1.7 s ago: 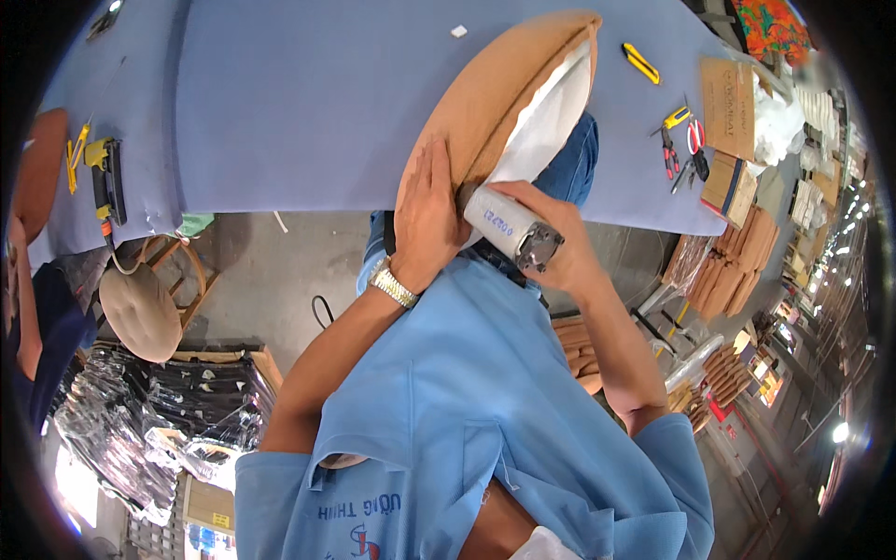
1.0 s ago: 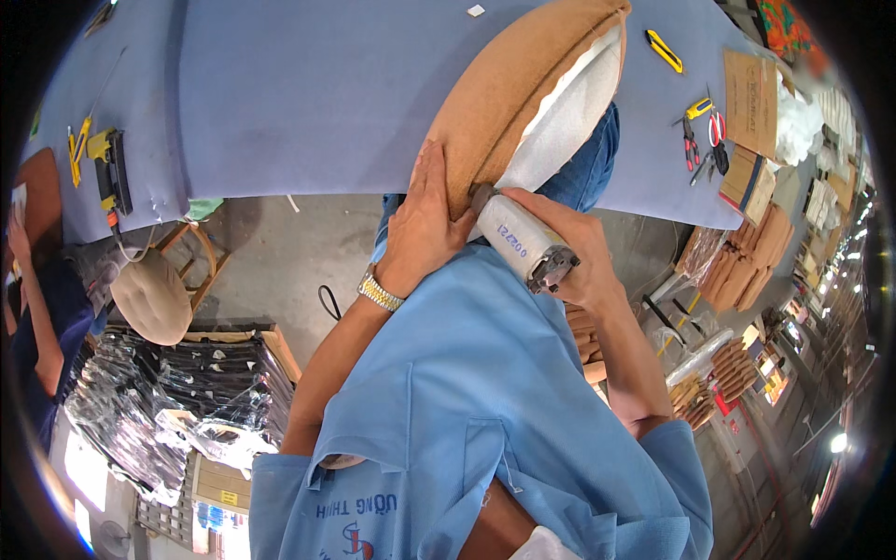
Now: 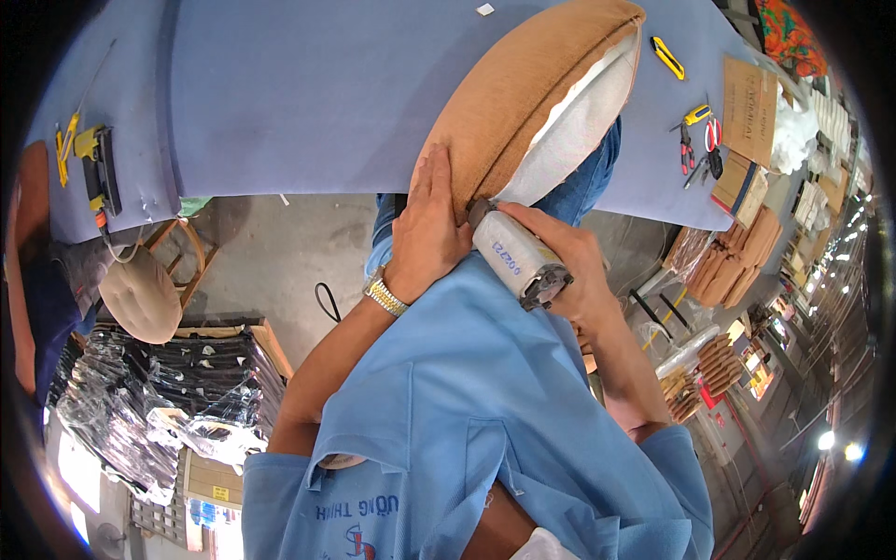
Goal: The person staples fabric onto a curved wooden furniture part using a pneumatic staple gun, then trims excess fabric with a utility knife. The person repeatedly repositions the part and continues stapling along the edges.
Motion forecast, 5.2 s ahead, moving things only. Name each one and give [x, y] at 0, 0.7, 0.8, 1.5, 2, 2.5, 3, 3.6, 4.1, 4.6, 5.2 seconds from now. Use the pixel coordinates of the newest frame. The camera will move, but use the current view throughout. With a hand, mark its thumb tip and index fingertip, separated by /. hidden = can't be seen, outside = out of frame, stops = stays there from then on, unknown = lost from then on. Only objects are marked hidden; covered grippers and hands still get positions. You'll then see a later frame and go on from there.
silver pneumatic staple gun: [519, 256] [513, 263] [508, 263] [505, 242] [509, 253] [492, 255] [501, 259] [493, 274] [480, 269] [494, 267] [494, 271]
left hand: [464, 223]/[433, 146] [469, 212]/[434, 143] [467, 214]/[433, 144] [463, 232]/[421, 152] [453, 230]/[425, 158] [442, 229]/[422, 156] [445, 233]/[414, 163] [435, 244]/[424, 166] [441, 234]/[410, 167] [439, 231]/[403, 169] [450, 236]/[413, 175]
right hand: [513, 282]/[505, 203] [505, 287]/[500, 211] [502, 285]/[496, 210] [486, 262]/[486, 199] [494, 267]/[491, 210] [480, 282]/[476, 205] [484, 270]/[481, 214] [482, 280]/[477, 223] [470, 287]/[465, 220] [481, 277]/[477, 224] [484, 293]/[476, 227]

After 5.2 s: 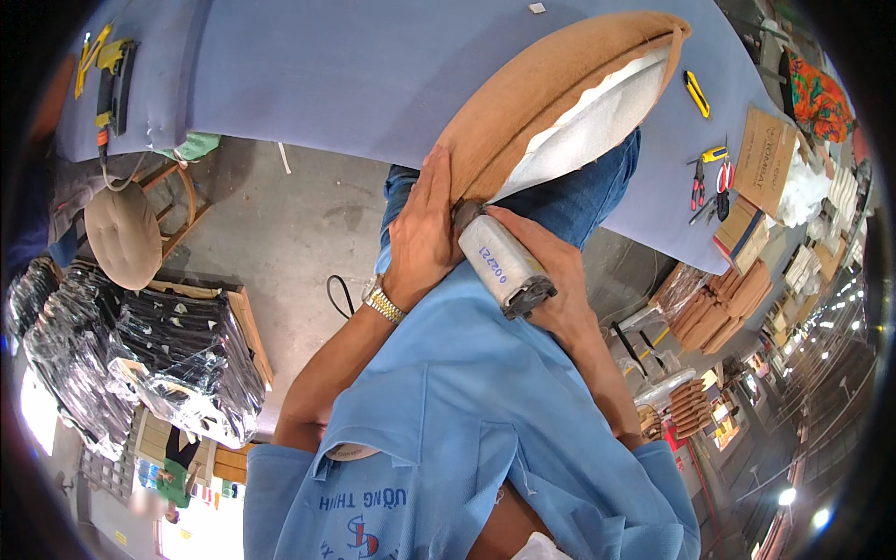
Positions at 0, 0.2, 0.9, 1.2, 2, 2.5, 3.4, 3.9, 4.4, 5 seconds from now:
brown upholstered curved chair panel: [557, 106] [555, 106] [556, 125] [560, 127] [707, 125] [633, 91] [632, 135] [655, 120] [689, 92] [623, 84]
silver pneumatic staple gun: [503, 260] [497, 258] [662, 170] [633, 170] stops
yellow and black utility knife: [696, 92] [696, 92] [696, 92] [696, 92] [696, 92] [696, 92] [696, 92] [696, 92] [688, 99] [743, 165]
left hand: [460, 219]/[438, 146] [462, 219]/[435, 147] [488, 215]/[430, 148] [493, 229]/[446, 152] [581, 213]/[521, 60] [353, 134]/[382, 108] [587, 35]/[576, 38] [580, 57]/[570, 45] [670, 72]/[688, 38] [655, 19]/outside
right hand: [490, 280]/[496, 207] [484, 280]/[489, 206] [647, 166]/[669, 155] [660, 115]/[656, 103] [659, 58]/[644, 41] [520, 51]/[523, 50] [608, 65]/[610, 61] [612, 68]/[606, 55] [678, 100]/[693, 91] [741, 148]/[734, 138]

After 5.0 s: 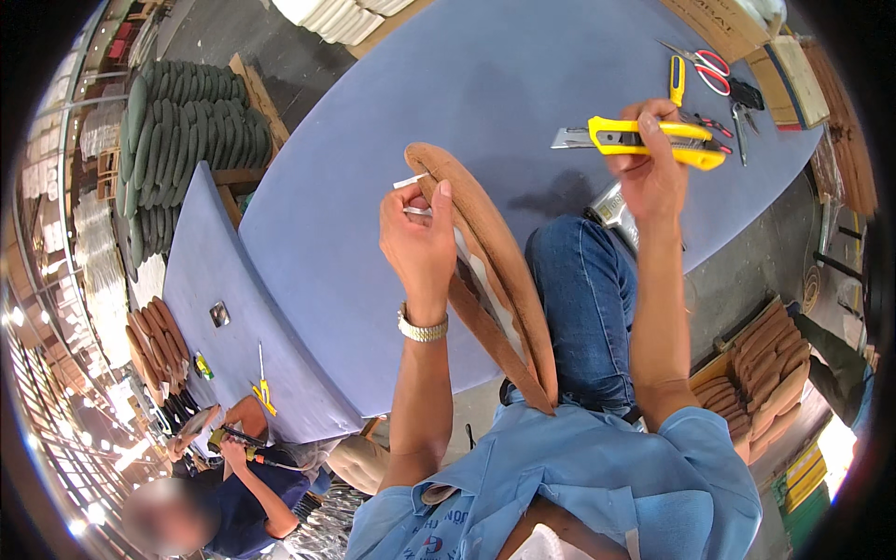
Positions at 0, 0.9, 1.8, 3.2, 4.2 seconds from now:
yellow and black utility knife: [651, 141] [514, 199] [498, 200] [512, 217] [532, 244]
left hand: [443, 188]/[420, 193] [432, 170]/[441, 179] [430, 171]/[439, 180] [432, 168]/[441, 179] [435, 160]/[437, 176]
right hand: [634, 117]/[624, 111] [473, 188]/[475, 166] [467, 184]/[464, 169] [482, 205]/[481, 189] [498, 232]/[500, 213]

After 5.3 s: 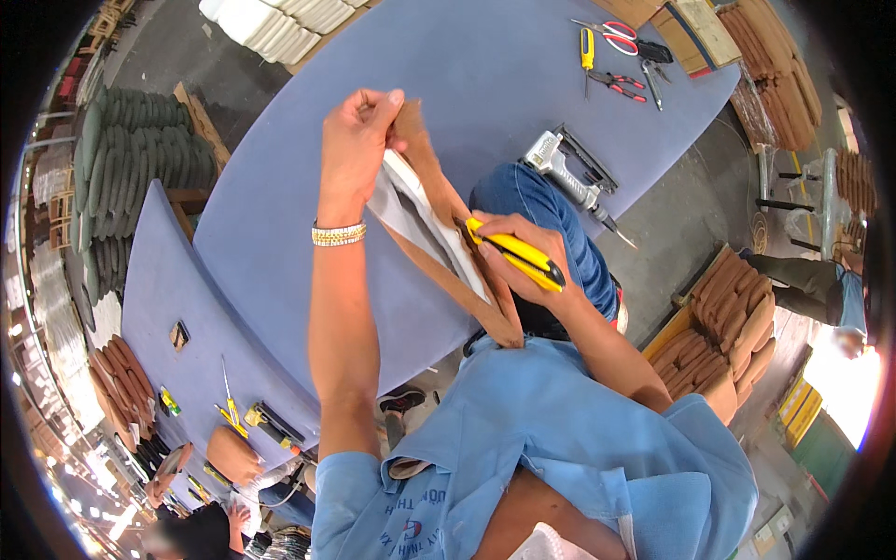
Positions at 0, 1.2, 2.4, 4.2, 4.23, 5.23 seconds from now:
yellow and black utility knife: [515, 253] [522, 277] [550, 324] [558, 367] [558, 367] [581, 149]
brown and white fabric strip: [417, 151] [431, 184] [450, 187] [464, 203] [464, 203] [454, 212]
left hand: [396, 93]/[394, 107] [431, 190]/[429, 200] [486, 258]/[467, 253] [486, 290]/[484, 299] [485, 290]/[483, 299] [490, 298]/[485, 288]
right hand: [484, 247]/[485, 231] [490, 269]/[493, 252] [518, 320]/[521, 300] [532, 367]/[527, 347] [533, 367]/[527, 348] [460, 185]/[458, 157]

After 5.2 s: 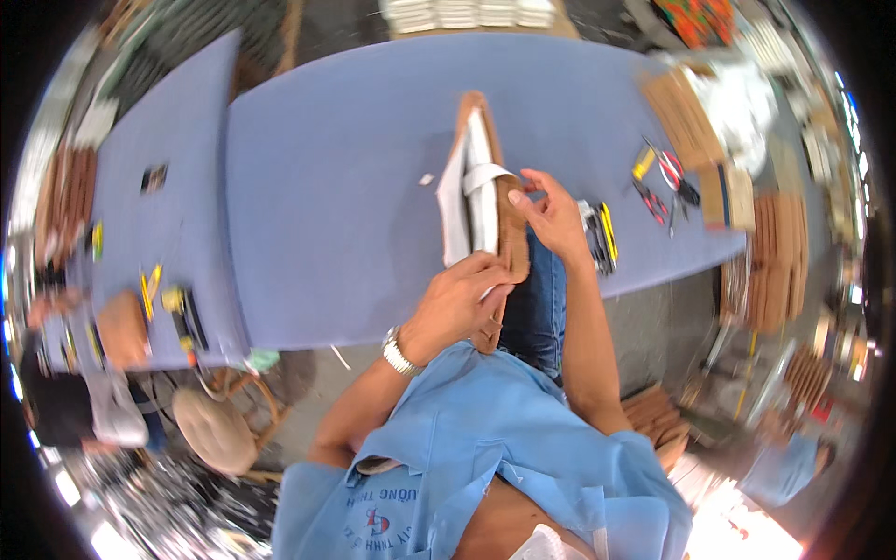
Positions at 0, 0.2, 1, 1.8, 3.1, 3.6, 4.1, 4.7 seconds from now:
brown upholstered curved chair panel: [479, 217] [468, 217] [408, 254] [408, 254] [394, 258] [378, 281] [385, 260] [534, 183]
brown and white fabric strip: [511, 210] [496, 216] [411, 347] hidden hidden hidden hidden hidden
left hand: [509, 286]/[508, 277] [494, 271]/[495, 264] [401, 349]/[393, 338] [376, 328]/[385, 328] [377, 289]/[383, 288] [365, 265]/[314, 239] [401, 200]/[361, 131] [522, 140]/[554, 139]
right hand: [520, 197]/[528, 179] [511, 218]/[510, 213] [407, 346]/[390, 341] [458, 205]/[457, 182] [388, 296]/[390, 288] [414, 275]/[409, 291] [507, 263]/[507, 259] [548, 243]/[548, 242]

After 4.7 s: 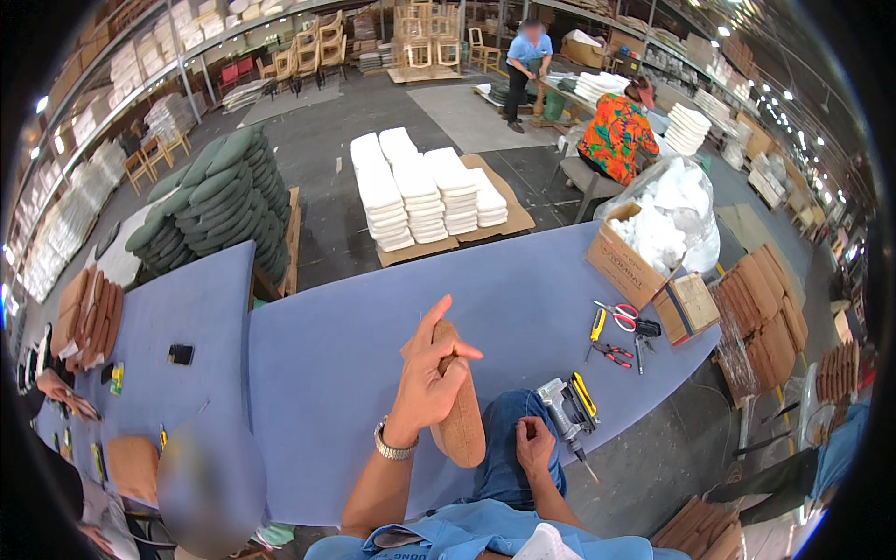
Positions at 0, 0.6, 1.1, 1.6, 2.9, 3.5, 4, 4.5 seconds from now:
brown upholstered curved chair panel: [455, 396] [440, 448] [480, 454] [460, 454] [439, 460] [466, 447] [462, 445] [442, 460]
left hand: [454, 365]/[477, 358] [406, 428]/[416, 412] [427, 459]/[434, 442] [410, 448]/[419, 430] [424, 455]/[435, 440] [405, 458]/[412, 442] [395, 461]/[403, 447] [403, 455]/[415, 443]
right hand: [520, 424]/[521, 423] [521, 398]/[517, 395] outside outside outside outside outside outside

